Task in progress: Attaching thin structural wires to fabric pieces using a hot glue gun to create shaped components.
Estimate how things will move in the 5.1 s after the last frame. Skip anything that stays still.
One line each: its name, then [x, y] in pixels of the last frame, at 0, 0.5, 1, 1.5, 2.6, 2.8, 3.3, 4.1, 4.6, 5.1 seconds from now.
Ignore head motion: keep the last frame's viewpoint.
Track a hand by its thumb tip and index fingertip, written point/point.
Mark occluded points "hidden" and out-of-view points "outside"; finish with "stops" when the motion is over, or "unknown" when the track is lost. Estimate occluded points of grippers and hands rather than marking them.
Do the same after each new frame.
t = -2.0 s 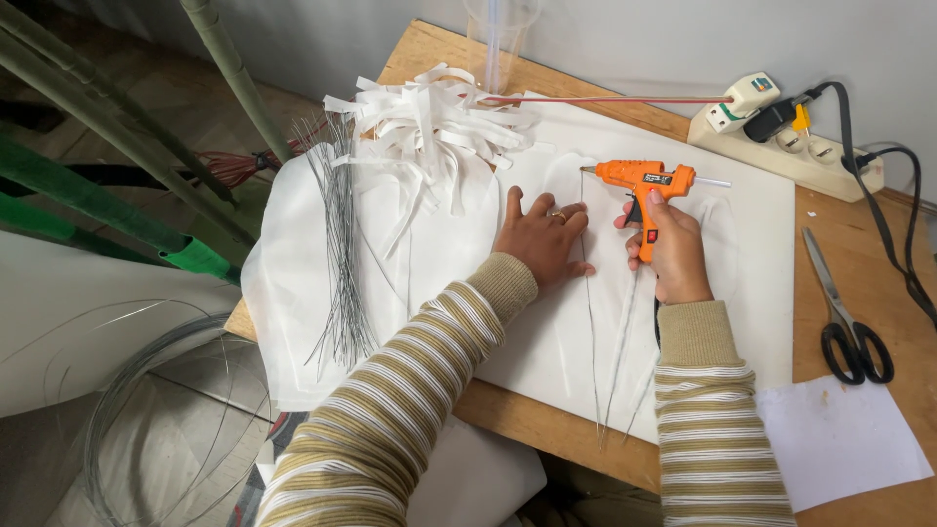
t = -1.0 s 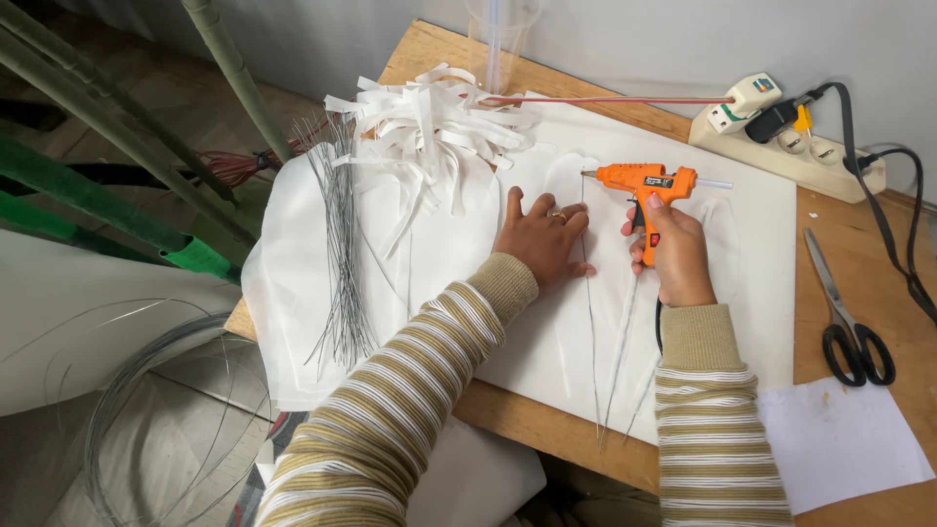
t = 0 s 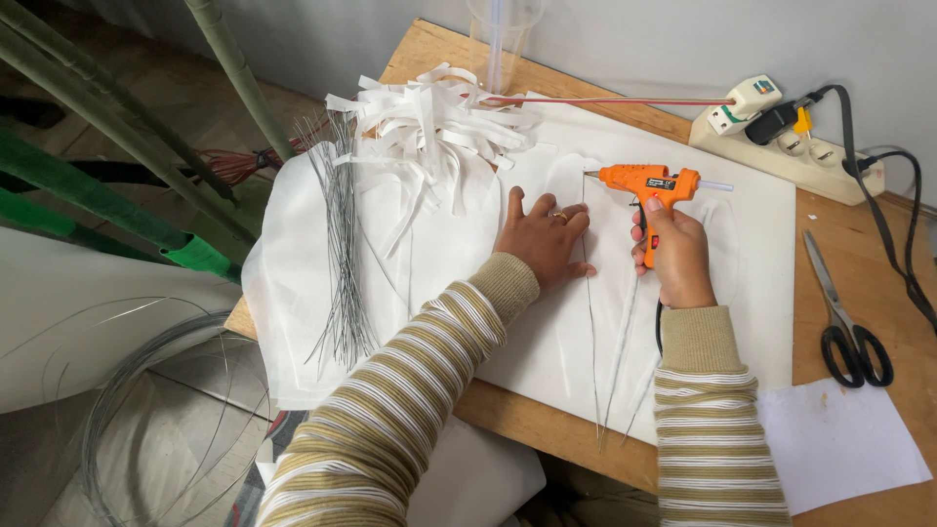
orange hot glue gun: [651, 190] [653, 193] [646, 189] [650, 192] [649, 193] [663, 192] [795, 417] [831, 429] [857, 437] [857, 437]
white fabric strip: hidden hidden hidden hidden hidden hidden hidden hidden [543, 148] [528, 135]
right hand: [652, 197]/[633, 221] [650, 198]/[634, 224] [647, 196]/[627, 218] [652, 198]/[633, 221] [651, 200]/[632, 222] [664, 199]/[642, 219] [816, 433]/[798, 430] [781, 377]/[783, 369] [565, 152]/[557, 147] [547, 138]/[550, 140]

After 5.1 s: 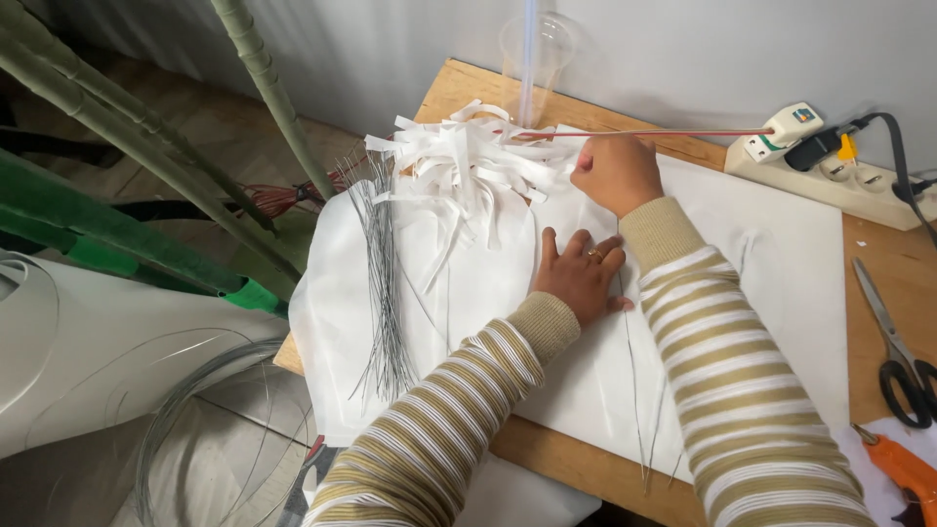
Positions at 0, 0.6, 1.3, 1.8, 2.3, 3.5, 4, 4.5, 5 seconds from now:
white fabric strip: [561, 168] [520, 80] [742, 449] [630, 302] [635, 305] [636, 303] [637, 311] [637, 298] [639, 298]
right hand: [580, 171]/[582, 172] [545, 50]/[527, 36] [903, 303]/[914, 281] [643, 221]/[638, 212] [627, 209]/[628, 199] [657, 214]/[626, 203] [620, 208]/[631, 217] [653, 217]/[627, 203] [651, 214]/[632, 202]

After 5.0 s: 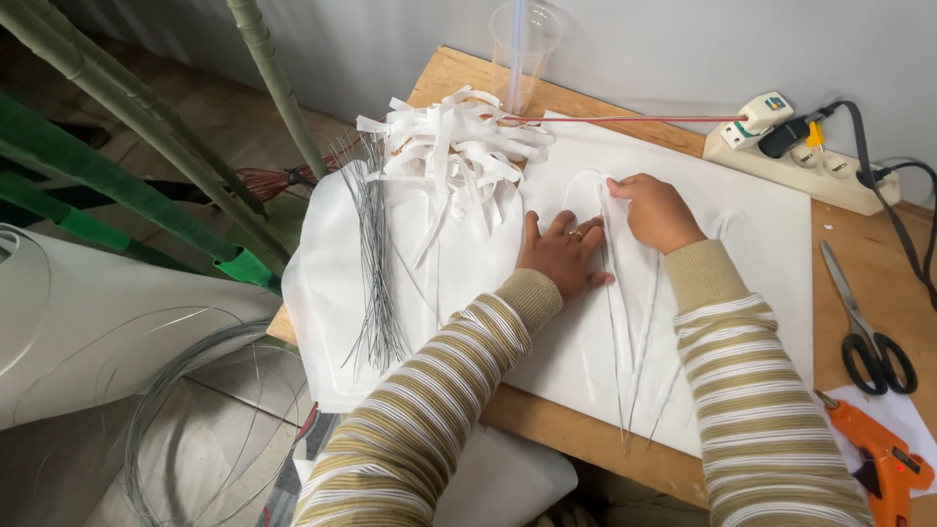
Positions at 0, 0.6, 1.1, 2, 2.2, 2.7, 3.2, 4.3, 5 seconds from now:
orange hot glue gun: [883, 451] [883, 451] [883, 451] [883, 451] [883, 451] [883, 451] [883, 451] [895, 462] [891, 473]
right hand: [633, 196]/[614, 186] [638, 203]/[613, 190] [645, 201]/[614, 183] [647, 237]/[620, 183] [668, 286]/[649, 248] [891, 492]/[883, 491] outside/[914, 524] [877, 512]/[904, 517] [886, 518]/outside

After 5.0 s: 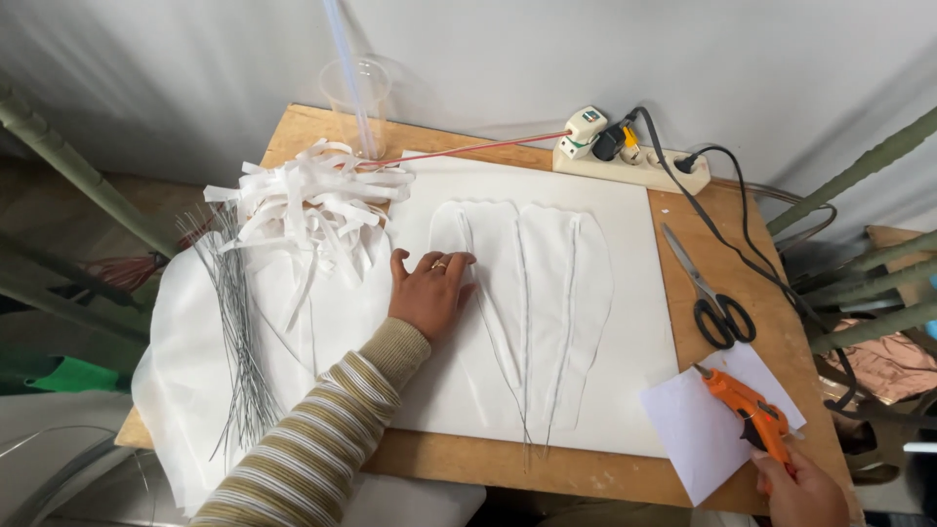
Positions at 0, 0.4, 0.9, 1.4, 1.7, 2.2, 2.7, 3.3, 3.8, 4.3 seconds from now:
orange hot glue gun: [753, 411] [751, 410] [743, 411] [734, 412] [728, 413] [582, 329] [538, 223] [522, 233] stops
white fabric strip: [490, 305] [490, 305] [493, 305] [503, 304] [504, 259] [444, 172] [422, 164] [424, 161] stops
left hand: [469, 283]/[465, 263] [458, 273]/[475, 255] [476, 275]/[484, 280] [489, 298]/[495, 292] [491, 260]/[496, 258] [456, 184]/[451, 190] [436, 164]/[439, 168] stops
right hand: [760, 453]/[760, 488] [774, 459]/[763, 464] unknown

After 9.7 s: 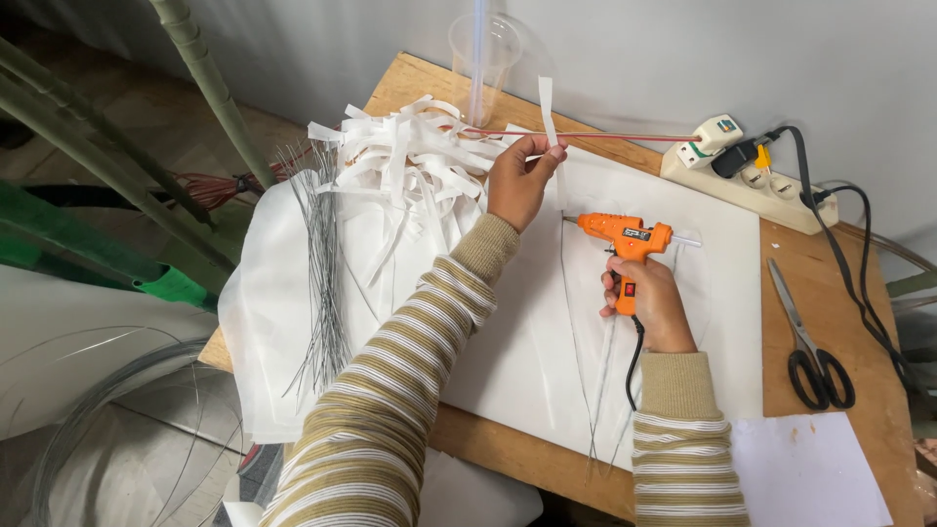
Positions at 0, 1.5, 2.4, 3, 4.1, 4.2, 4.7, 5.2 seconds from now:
orange hot glue gun: [628, 240] [628, 243] [630, 244] [630, 245] [629, 249] [630, 249] [631, 251] [637, 258]
right hand: [611, 260]/[606, 267] [612, 265]/[608, 273] [615, 266]/[613, 276] [614, 267]/[614, 277] [613, 271]/[614, 281] [614, 272]/[615, 281] [616, 276]/[616, 286] [623, 280]/[616, 290]

